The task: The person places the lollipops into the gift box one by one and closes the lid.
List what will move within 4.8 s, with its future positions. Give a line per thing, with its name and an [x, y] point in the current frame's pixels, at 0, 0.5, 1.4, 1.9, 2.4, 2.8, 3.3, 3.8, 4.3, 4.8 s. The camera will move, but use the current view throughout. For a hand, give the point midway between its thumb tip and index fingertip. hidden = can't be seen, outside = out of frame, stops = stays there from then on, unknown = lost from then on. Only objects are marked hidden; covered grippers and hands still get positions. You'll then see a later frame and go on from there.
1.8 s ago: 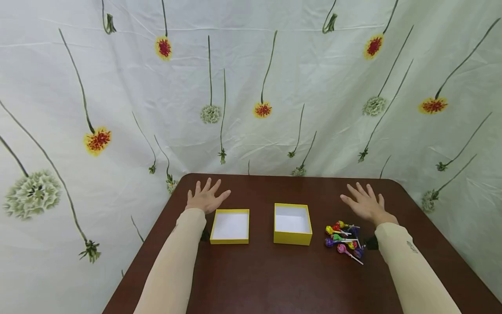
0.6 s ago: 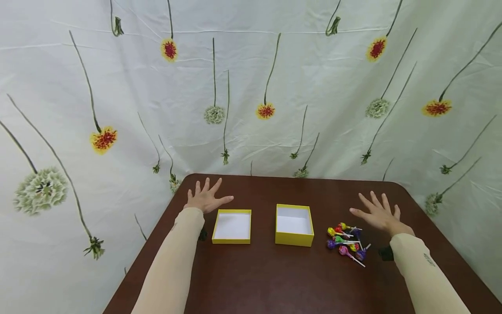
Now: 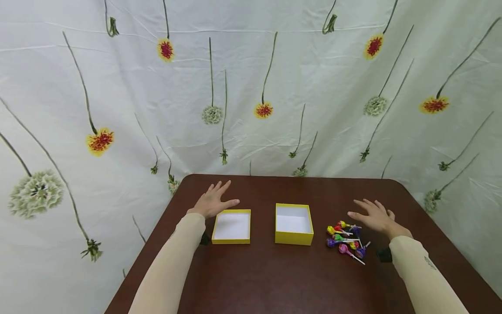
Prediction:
yellow and red lollipop: [344, 224] [344, 224] [344, 224] [344, 224] [342, 224] [342, 223] [342, 224] [343, 220] [339, 216] [326, 212]
left hand: [225, 191] [243, 201] [264, 219] [271, 227] [270, 230] [269, 229] stops
right hand: [341, 206] [337, 212] [334, 219] [334, 223] [332, 223] [331, 222] [330, 223] [332, 219] [327, 215] [314, 211]

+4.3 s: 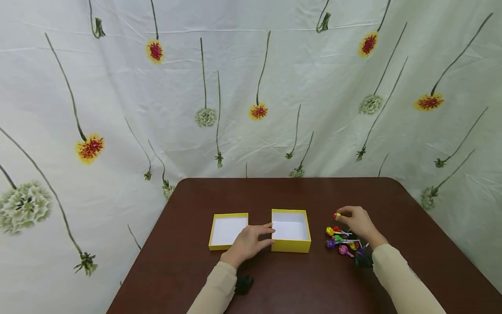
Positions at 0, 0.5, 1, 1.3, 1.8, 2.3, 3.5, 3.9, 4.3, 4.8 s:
yellow and red lollipop: [337, 216] [324, 213] [310, 215] [303, 217] [293, 219] [286, 222] [279, 229] [277, 235] stops
right hand: [326, 215] [312, 212] [298, 214] [292, 216] [283, 218] [275, 221] [269, 229] [265, 235] stops

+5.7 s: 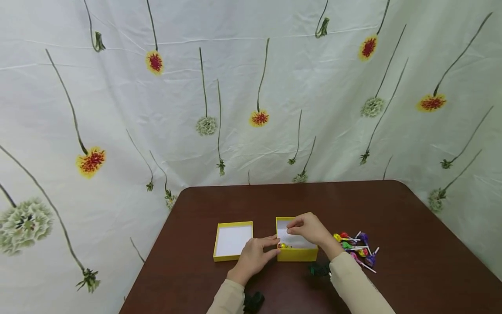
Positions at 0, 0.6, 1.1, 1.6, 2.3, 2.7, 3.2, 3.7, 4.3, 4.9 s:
yellow lollipop: [337, 237] [337, 237] [337, 237] [335, 237] [332, 230] [329, 227] [321, 223] [308, 224] [294, 227] [285, 231]
right hand: [278, 229] [316, 227] [326, 234] [323, 237] [320, 232] [317, 229] [310, 225] [297, 224] [284, 226] [274, 229]

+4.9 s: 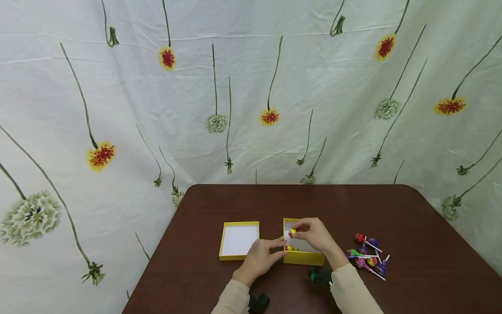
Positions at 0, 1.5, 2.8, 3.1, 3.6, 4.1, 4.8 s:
yellow lollipop: [293, 233] [288, 238] [290, 243] stops
right hand: [282, 230] [278, 237] [280, 231] [290, 227] [325, 220] [352, 228] [350, 229]

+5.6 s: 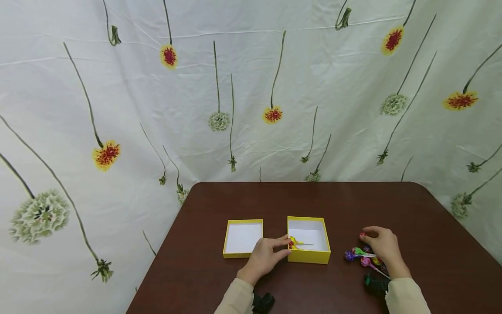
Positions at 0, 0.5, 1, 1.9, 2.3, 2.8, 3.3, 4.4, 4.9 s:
red lollipop: [362, 235] [362, 238] [361, 232] [351, 227] [345, 225] [335, 225] [320, 225] [300, 233] [296, 236]
right hand: [351, 233] [350, 235] [349, 230] [339, 224] [333, 222] [324, 222] [309, 223] [288, 231] [283, 234]

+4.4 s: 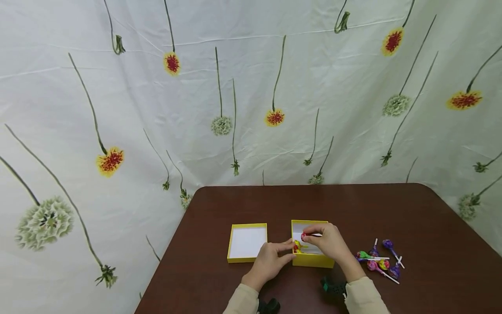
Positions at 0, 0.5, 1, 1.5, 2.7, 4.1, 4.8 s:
red lollipop: [304, 236] [301, 239] [298, 242] stops
right hand: [292, 235] [287, 238] [286, 240] [285, 242] [290, 230] [367, 229] [378, 238]

